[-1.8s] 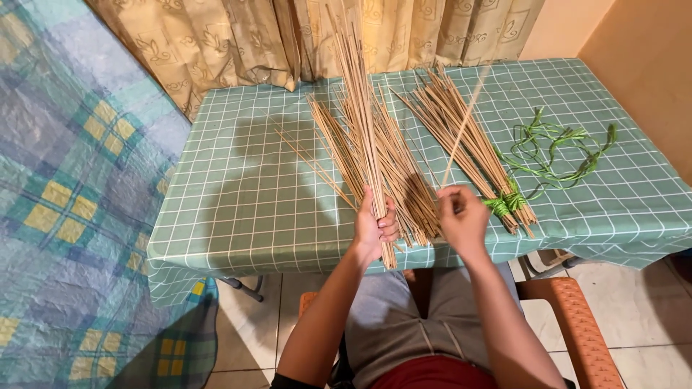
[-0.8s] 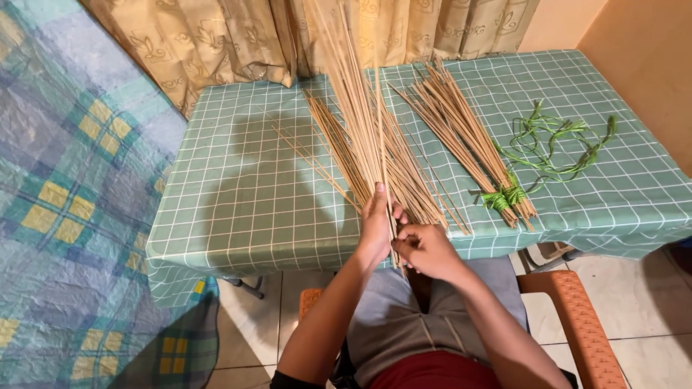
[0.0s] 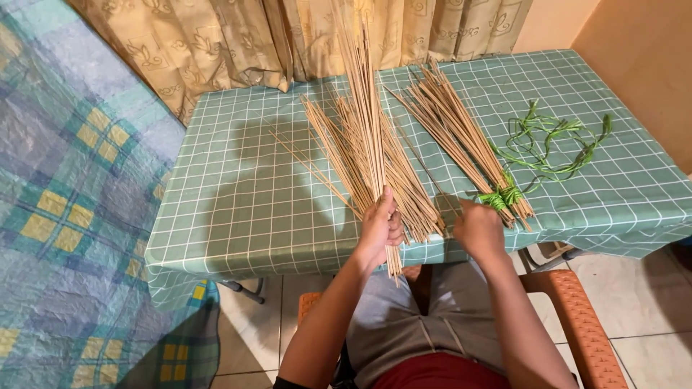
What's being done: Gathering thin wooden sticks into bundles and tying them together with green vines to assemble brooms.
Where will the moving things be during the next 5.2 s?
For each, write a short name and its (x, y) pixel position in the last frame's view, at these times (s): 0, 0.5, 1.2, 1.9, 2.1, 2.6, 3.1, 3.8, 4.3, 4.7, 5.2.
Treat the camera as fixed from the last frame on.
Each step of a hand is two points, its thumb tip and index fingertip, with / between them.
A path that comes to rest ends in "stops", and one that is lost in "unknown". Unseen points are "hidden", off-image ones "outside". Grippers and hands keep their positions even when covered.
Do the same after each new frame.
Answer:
thick bundle of wooden sticks: (371, 140) (364, 134) (347, 134) (335, 153) (337, 155) (327, 153) (345, 148) (328, 150) (325, 150) (347, 147) (345, 133)
single thin wooden stick: (426, 171) (437, 140) hidden hidden hidden hidden hidden hidden hidden hidden hidden
left hand: (383, 189)/(389, 214) (377, 184)/(388, 207) (378, 184)/(383, 197) (369, 178)/(370, 201) (369, 182)/(370, 204) (361, 179)/(361, 204) (379, 183)/(374, 208) (364, 178)/(363, 201) (362, 178)/(361, 201) (383, 189)/(380, 208) (392, 195)/(384, 221)
right hand: (457, 222)/(458, 208) (449, 207)/(446, 187) (385, 249)/(393, 249) (401, 293)/(396, 251) (398, 284)/(394, 253) (400, 270)/(395, 257) (396, 258)/(398, 259) (399, 281)/(400, 275) (395, 273)/(397, 256) (391, 276)/(400, 258) (378, 264)/(396, 247)

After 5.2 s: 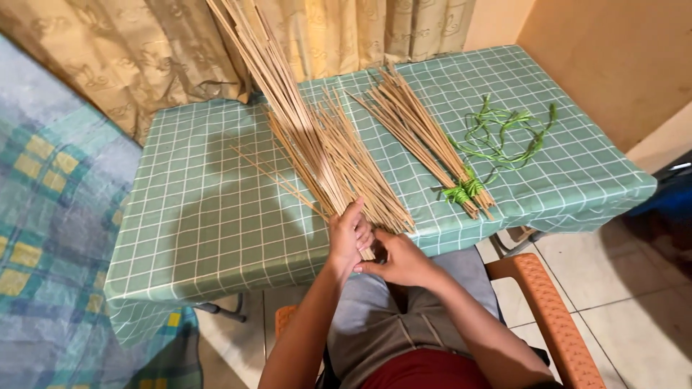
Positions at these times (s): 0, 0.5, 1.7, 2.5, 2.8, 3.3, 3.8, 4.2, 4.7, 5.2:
thick bundle of wooden sticks: (307, 140) (282, 179) (268, 212) (280, 222) (278, 215) (270, 223) (262, 230) (266, 226) (263, 219) (272, 214)
green vine: (519, 147) (519, 147) (517, 143) (396, 179) (399, 208) (375, 214) (371, 224) (380, 212) (370, 206) (375, 213)
left hand: (360, 198)/(355, 225) (373, 206)/(369, 223) (358, 207)/(364, 210) (340, 194)/(356, 186) (348, 198)/(366, 201) (349, 197)/(366, 198) (339, 192)/(356, 197) (360, 200)/(375, 204) (352, 197)/(365, 201) (360, 214)/(374, 219)
right hand: (352, 268)/(369, 249) (379, 246)/(386, 250) (542, 144)/(540, 147) (410, 187)/(401, 185) (376, 233)/(368, 224) (379, 213)/(370, 217) (379, 236)/(370, 226) (383, 220)/(373, 217) (379, 223)/(368, 220) (390, 203)/(382, 208)

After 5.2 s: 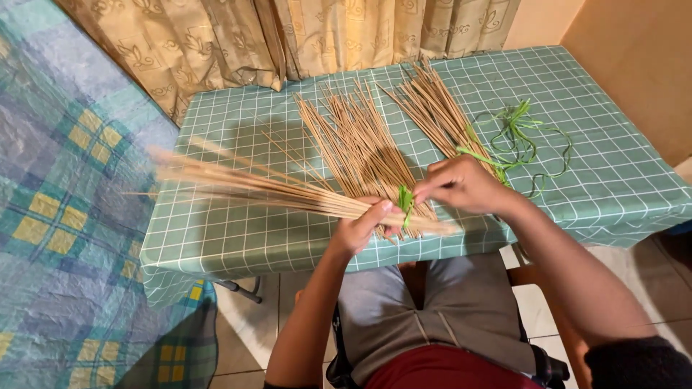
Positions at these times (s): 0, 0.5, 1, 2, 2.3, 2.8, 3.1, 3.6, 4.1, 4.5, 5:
thick bundle of wooden sticks: (303, 198) (276, 202) (279, 205) (298, 201) (247, 208) (258, 225) (287, 221) (277, 223) (281, 207) (285, 221) (286, 223)
green vine: (407, 203) (413, 202) (424, 200) (402, 220) (388, 202) (413, 221) (405, 207) (416, 225) (406, 225) stops
left hand: (389, 205)/(402, 211) (394, 204)/(403, 212) (403, 203)/(413, 208) (376, 205)/(390, 215) (372, 194)/(381, 203) (395, 218)/(401, 229) (376, 195)/(390, 198) (397, 210)/(406, 217) (387, 208)/(393, 213) (383, 206)/(391, 212) (385, 206)/(397, 213)
right hand: (420, 195)/(412, 199) (440, 182)/(431, 186) (450, 179)/(440, 180) (421, 189)/(423, 188) (401, 199)/(417, 205) (434, 200)/(445, 206) (421, 284)/(406, 270) (424, 281)/(420, 283) (417, 267)/(411, 269) (419, 279)/(410, 271) (420, 276)/(414, 276)

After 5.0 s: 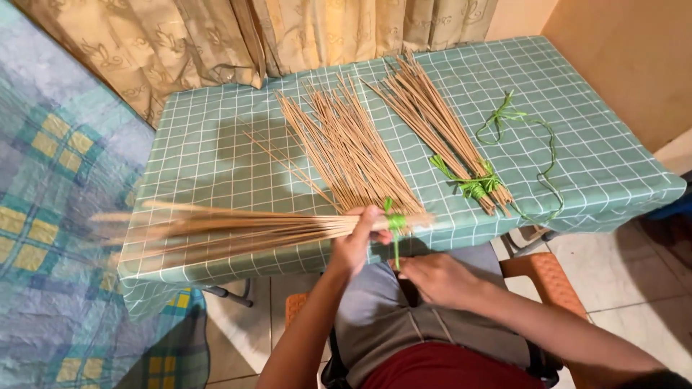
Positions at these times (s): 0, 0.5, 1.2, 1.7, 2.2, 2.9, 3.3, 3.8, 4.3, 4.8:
thick bundle of wooden sticks: (270, 229) (267, 222) (262, 226) (273, 212) (267, 214) (256, 226) (256, 234) (226, 265) (240, 235) (236, 230)
green vine: (396, 221) (402, 221) (400, 219) (393, 225) (392, 228) (390, 237) (392, 235) (380, 229) stops
left hand: (373, 206)/(385, 213) (392, 223)/(391, 218) (391, 223)/(392, 216) (396, 230)/(393, 216) (392, 222)/(390, 214) (389, 233)/(389, 224) (391, 233)/(388, 224) (384, 226)/(390, 216) stops
right hand: (411, 276)/(404, 276) (416, 207)/(410, 203) (406, 211)/(415, 193) (404, 220)/(406, 204) (396, 226)/(391, 211) (386, 225)/(389, 215) (388, 222)/(388, 215) (396, 233)/(381, 237) (391, 225)/(378, 229) (393, 224)/(383, 229)

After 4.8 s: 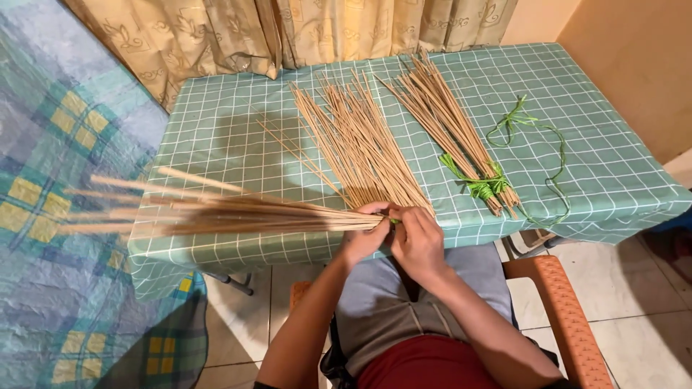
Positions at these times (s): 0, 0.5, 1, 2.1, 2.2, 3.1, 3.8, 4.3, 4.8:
thick bundle of wooden sticks: (249, 213) (267, 200) (295, 218) (276, 205) (281, 199) (419, 134) (431, 140) stops
green vine: (391, 220) (393, 222) (389, 211) (390, 216) (388, 217) (461, 174) (480, 180) stops
small bunch of wooden sticks: hidden hidden hidden hidden hidden hidden hidden (402, 128) (319, 187)
left hand: (395, 218)/(396, 202) (394, 222)/(392, 216) (380, 205)/(374, 182) (385, 203)/(375, 198) (382, 203)/(371, 198) (386, 208)/(384, 198) (378, 202)/(383, 198) (384, 197)/(387, 192) (354, 162)/(372, 183)
right hand: (403, 217)/(392, 221) (405, 218)/(393, 223) (397, 222)/(388, 224) (399, 219)/(398, 224) (399, 220)/(396, 224) (448, 196)/(439, 173) (412, 183)/(431, 184) (448, 167)/(447, 169) (412, 184)/(418, 182)

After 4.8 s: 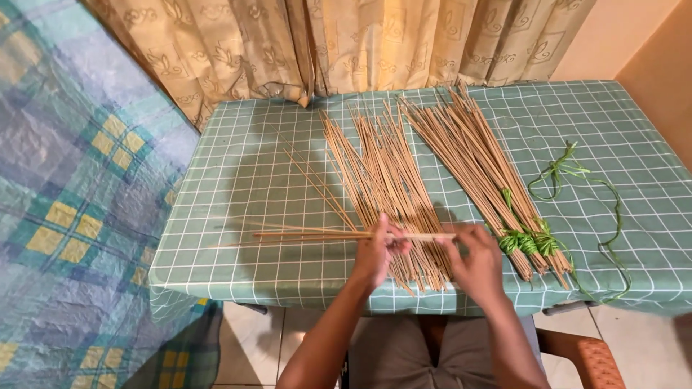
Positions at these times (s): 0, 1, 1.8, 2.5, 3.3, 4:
small bunch of wooden sticks: (341, 236) (346, 201) (377, 164) (375, 184) (370, 174) (375, 172)
left hand: (379, 214)/(398, 238) (376, 220)/(392, 230) (385, 229)/(395, 217) (378, 221)/(395, 235) (374, 221)/(397, 240) (381, 218)/(402, 233)
right hand: (441, 240)/(447, 237) (414, 262)/(408, 262) (474, 235)/(474, 233) (399, 267)/(398, 261) (434, 255)/(432, 245) (470, 235)/(468, 236)

